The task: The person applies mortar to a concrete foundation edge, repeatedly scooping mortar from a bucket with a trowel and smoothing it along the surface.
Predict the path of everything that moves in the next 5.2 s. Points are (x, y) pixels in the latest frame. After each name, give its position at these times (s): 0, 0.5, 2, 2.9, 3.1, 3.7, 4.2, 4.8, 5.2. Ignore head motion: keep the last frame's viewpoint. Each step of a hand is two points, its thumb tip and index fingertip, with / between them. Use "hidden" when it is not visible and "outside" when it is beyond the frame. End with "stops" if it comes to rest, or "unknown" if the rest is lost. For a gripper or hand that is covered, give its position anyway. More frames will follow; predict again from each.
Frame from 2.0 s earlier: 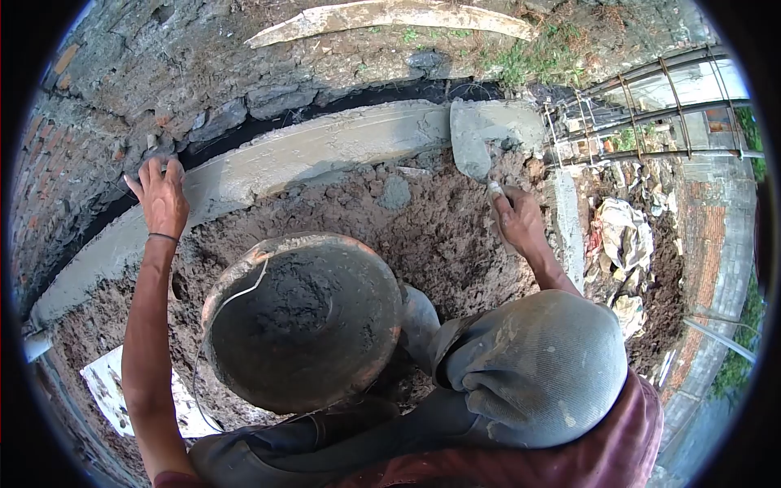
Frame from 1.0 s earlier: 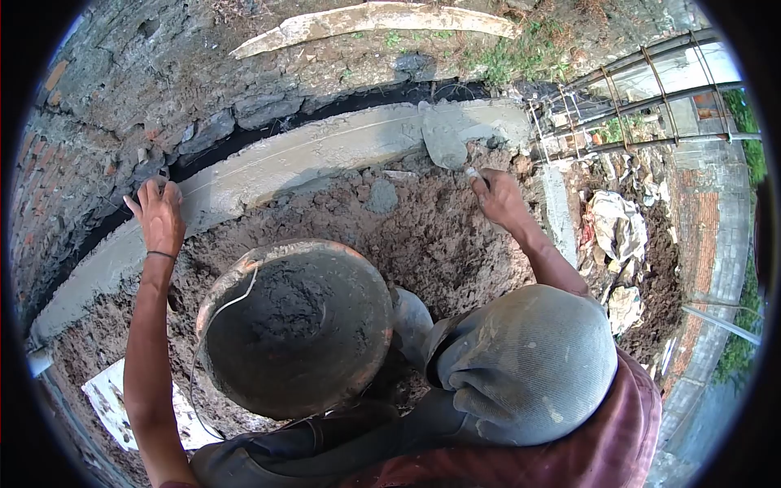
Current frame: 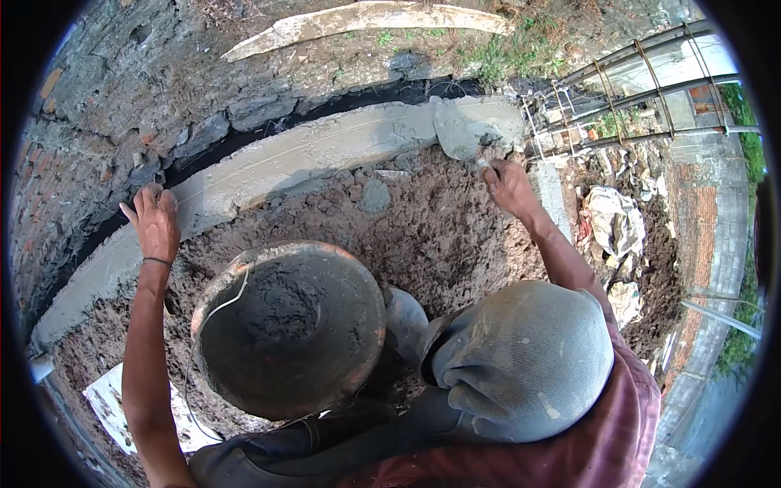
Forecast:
metal mortar trowel: (461, 139) (519, 129) (297, 308) (338, 287) (347, 321) (334, 334) (473, 200) (537, 131) (526, 141)
mortar bucket with wire handle: (289, 331) (289, 331) (287, 325) (324, 311) (326, 313) (320, 318) (283, 323) (282, 327) (289, 323)
left hand: (165, 203)/(165, 195) (168, 208)/(166, 195) (198, 347)/(196, 356) (265, 332)/(246, 347) (270, 337)/(253, 350) (257, 343)/(238, 351) (197, 339)/(183, 338) (197, 342)/(178, 341) (198, 347)/(204, 334)
right hand: (484, 170)/(491, 172) (529, 154)/(535, 151) (356, 302)/(350, 285) (391, 272)/(377, 260) (401, 316)/(385, 305) (391, 331)/(377, 318) (519, 235)/(508, 224) (552, 153)/(537, 153) (532, 165)/(538, 173)

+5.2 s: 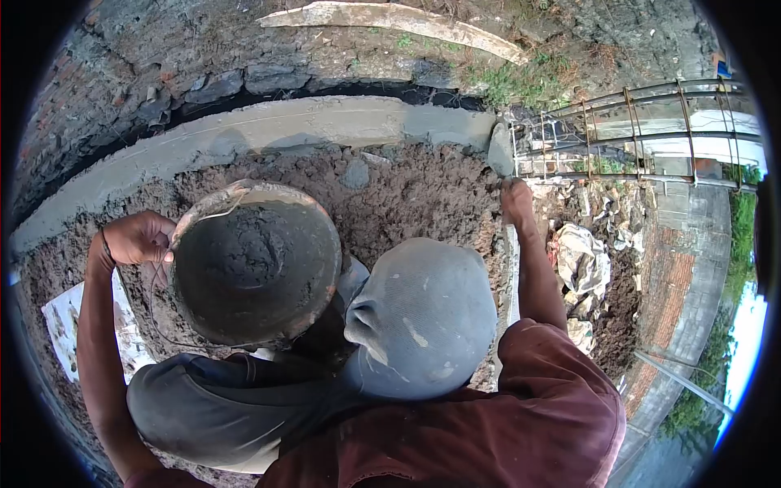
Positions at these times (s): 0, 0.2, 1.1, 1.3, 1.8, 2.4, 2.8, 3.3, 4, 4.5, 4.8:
metal mortar trowel: (503, 159) (505, 156) (499, 165) (501, 160) (504, 160) (449, 157) (332, 202) (285, 207) (309, 254) (318, 262) (439, 188)
mortar bucket with wire handle: (255, 265) (255, 265) (254, 265) (254, 263) (254, 263) (254, 263) (257, 265) (259, 263) (274, 259) (274, 260) (266, 261)
left hand: (174, 257)/(181, 249) (173, 259)/(178, 252) (172, 256)/(165, 256) (174, 257)/(167, 257) (173, 257)/(168, 257) (173, 257)/(168, 257) (205, 229)/(194, 239) (221, 212)/(206, 227) (240, 207)/(221, 217) (199, 233)/(187, 238) (185, 240)/(173, 243)
right hand: (503, 181)/(508, 189) (508, 173)/(510, 180) (499, 184)/(506, 193) (499, 186)/(505, 187) (505, 175)/(503, 184) (459, 188)/(463, 186) (412, 215)/(391, 192) (318, 212)/(301, 196) (349, 245)/(349, 239) (379, 268)/(364, 259) (474, 224)/(462, 208)

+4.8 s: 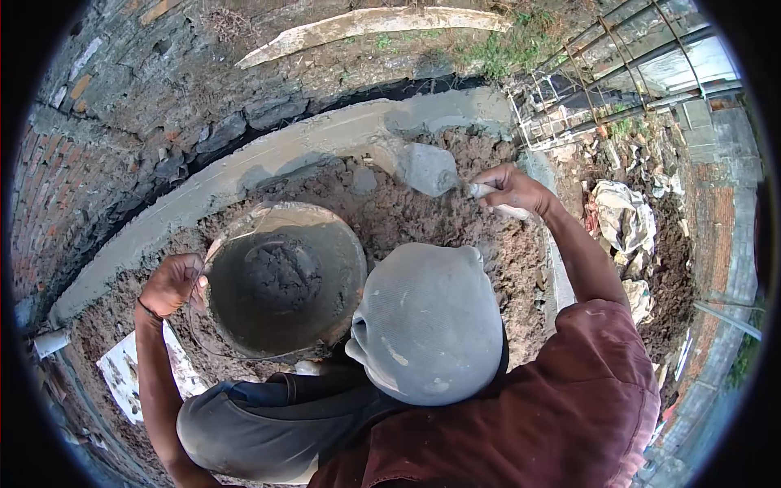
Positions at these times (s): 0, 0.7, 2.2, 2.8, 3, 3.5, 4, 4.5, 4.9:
metal mortar trowel: (439, 174) (522, 120) (472, 136) (471, 132) (465, 135) (452, 137) (507, 128) (506, 126) (468, 134)
right hand: (483, 202)/(468, 189) (533, 143)/(531, 130) (490, 160)/(487, 157) (478, 158)/(482, 161) (480, 158)/(484, 157) (474, 156)/(475, 171) (515, 149)/(519, 161) (512, 146)/(511, 156) (457, 137)/(450, 136)

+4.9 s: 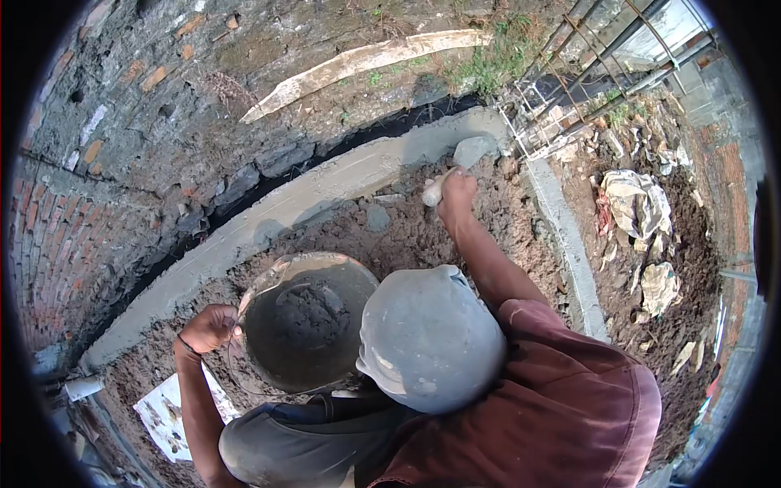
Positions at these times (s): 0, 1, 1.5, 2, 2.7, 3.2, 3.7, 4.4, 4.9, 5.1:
metal mortar trowel: (465, 159) (458, 78) (428, 105) (386, 80) (331, 254) (360, 322) (332, 341) (398, 277) (459, 97) (465, 71)
mortar bucket with wire handle: (309, 322) (309, 320) (307, 303) (318, 300) (318, 302) (322, 297) (311, 328) (306, 336) (318, 336) (319, 337)
left hand: (238, 332)/(237, 331) (243, 329)/(241, 328) (256, 322)/(251, 319) (276, 315)/(267, 313) (270, 311)/(262, 310) (276, 303)/(268, 305) (267, 354)/(258, 348) (257, 356)/(251, 349) stops
right hand: (455, 164)/(449, 164) (485, 100)/(481, 86) (453, 98)/(455, 99) (395, 114)/(406, 102) (375, 264)/(373, 254) (399, 320)/(402, 318) (360, 340)/(367, 331) (448, 278)/(440, 265) (497, 98)/(482, 90) (500, 69)/(489, 64)

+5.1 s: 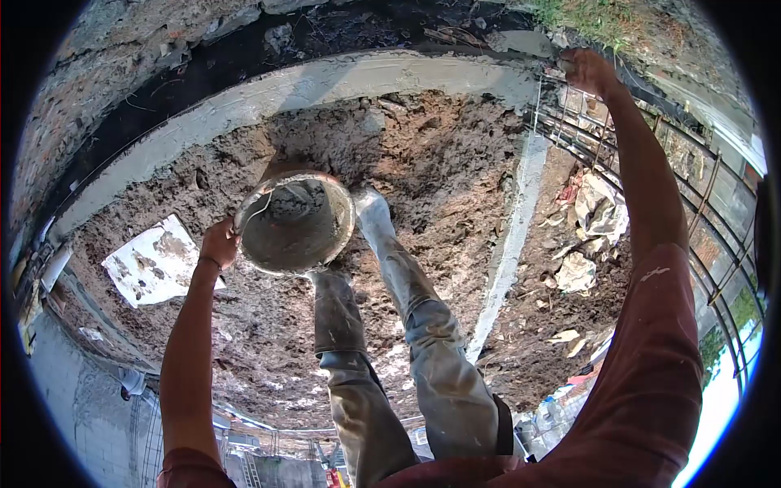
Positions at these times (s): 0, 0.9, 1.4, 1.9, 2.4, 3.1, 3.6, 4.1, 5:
metal mortar trowel: (535, 46) (447, 51) (495, 59) (448, 38) (345, 216) (326, 201) (330, 210) (304, 239) (493, 49)
mortar bucket with wire handle: (295, 222) (297, 221) (296, 222) (296, 222) (300, 211) (316, 201) (308, 210) (300, 225) (301, 222)
left hand: (238, 234)/(235, 226) (239, 236)/(238, 225) (241, 236)/(241, 226) (243, 236)/(240, 226) (257, 214)/(250, 214) (275, 192)/(270, 196) (266, 212)/(260, 211) (253, 234)/(249, 232) (246, 233)/(240, 229)
right hand: (567, 74)/(561, 57) (476, 77)/(475, 72) (525, 80)/(527, 76) (474, 62)/(477, 49) (390, 246)/(384, 225) (355, 209)/(357, 205) (360, 225)/(363, 226) (326, 257)/(332, 253) (530, 83)/(524, 66)

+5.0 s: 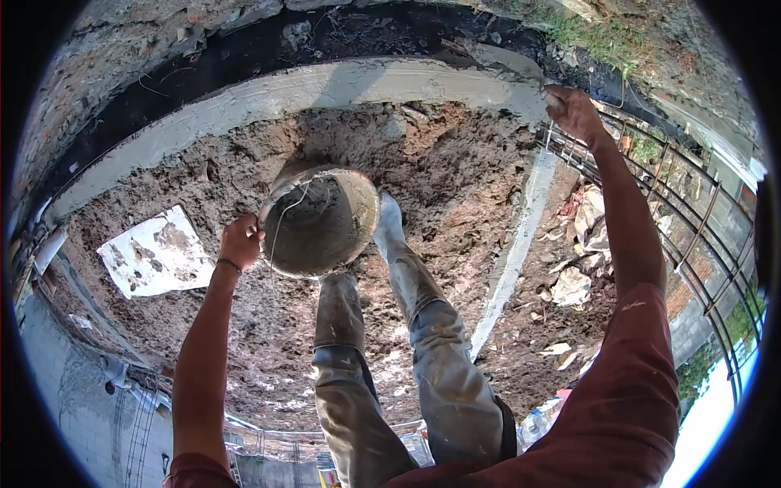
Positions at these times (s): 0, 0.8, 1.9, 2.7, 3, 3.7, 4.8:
metal mortar trowel: (519, 68) (456, 57) (332, 192) (350, 200) (349, 216) (347, 241) (500, 71)
mortar bucket with wire handle: (318, 222) (319, 220) (337, 202) (335, 204) (331, 209) (328, 224) (323, 220)
left hand: (261, 230)/(255, 225) (263, 229)/(258, 225) (291, 192)/(288, 195) (290, 195)/(284, 200) (291, 204)/(285, 205) (285, 229)/(277, 227) (268, 230)/(260, 225)
right hand: (550, 104)/(546, 87) (477, 88)/(473, 82) (355, 214)/(356, 210) (376, 209)/(377, 208) (383, 231)/(381, 231) (377, 256)/(374, 244) (526, 93)/(522, 84)

